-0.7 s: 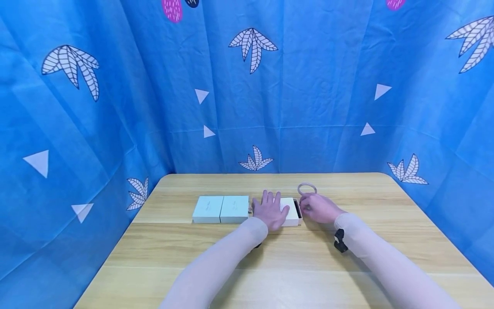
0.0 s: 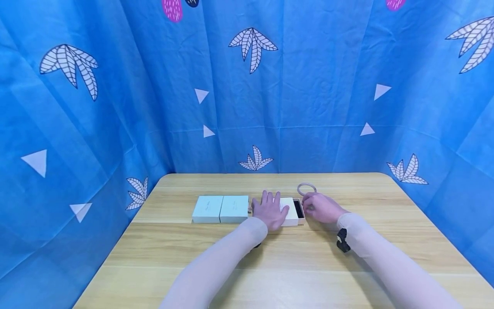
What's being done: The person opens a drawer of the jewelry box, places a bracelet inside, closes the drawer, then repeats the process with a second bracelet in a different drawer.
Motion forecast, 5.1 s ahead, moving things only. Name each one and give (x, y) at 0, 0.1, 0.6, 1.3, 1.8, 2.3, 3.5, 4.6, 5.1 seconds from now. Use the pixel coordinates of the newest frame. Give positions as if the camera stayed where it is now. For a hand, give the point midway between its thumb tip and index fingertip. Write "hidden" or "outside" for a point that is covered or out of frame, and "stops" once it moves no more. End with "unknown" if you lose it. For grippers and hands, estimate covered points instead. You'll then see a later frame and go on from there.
right hand: (302, 213) (302, 213) (305, 212) (311, 212) (312, 211) (311, 207) (307, 194) (302, 192) (302, 193)

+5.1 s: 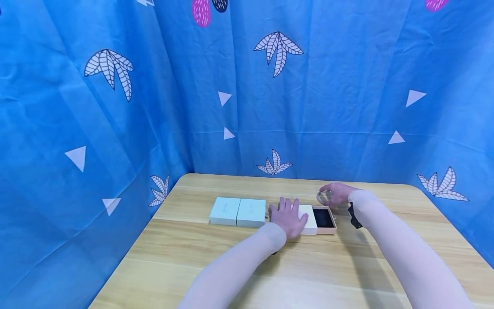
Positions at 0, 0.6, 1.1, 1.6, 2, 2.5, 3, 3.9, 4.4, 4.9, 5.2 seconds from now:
pale bangle bracelet: (325, 197) (325, 198) (324, 198) (325, 197) (325, 197) (327, 196) (327, 196) (327, 206) (326, 211) (323, 214) (323, 215)
right hand: (322, 200) (319, 199) (320, 199) (320, 198) (321, 197) (322, 197) (323, 199) (322, 209) (322, 213) (319, 217) (318, 218)

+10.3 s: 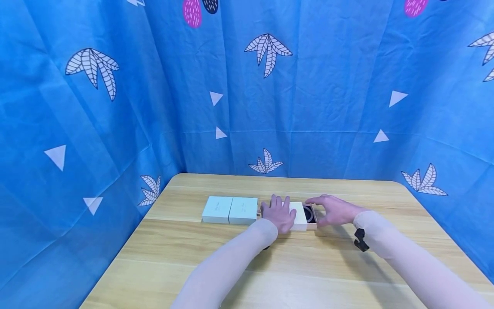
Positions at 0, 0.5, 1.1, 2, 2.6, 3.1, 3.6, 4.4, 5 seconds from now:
right hand: (308, 215) (306, 215) (300, 214) stops

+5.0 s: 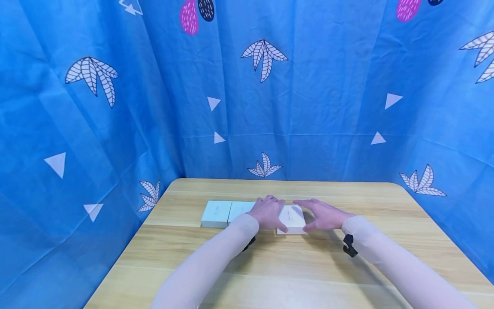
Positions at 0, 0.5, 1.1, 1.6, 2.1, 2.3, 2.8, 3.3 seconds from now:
white jewelry box: (290, 220) (286, 218) (277, 216) (272, 215) stops
left hand: (285, 216) (280, 215) (271, 213) (266, 213) stops
right hand: (296, 217) (291, 216) (282, 214) (277, 214) stops

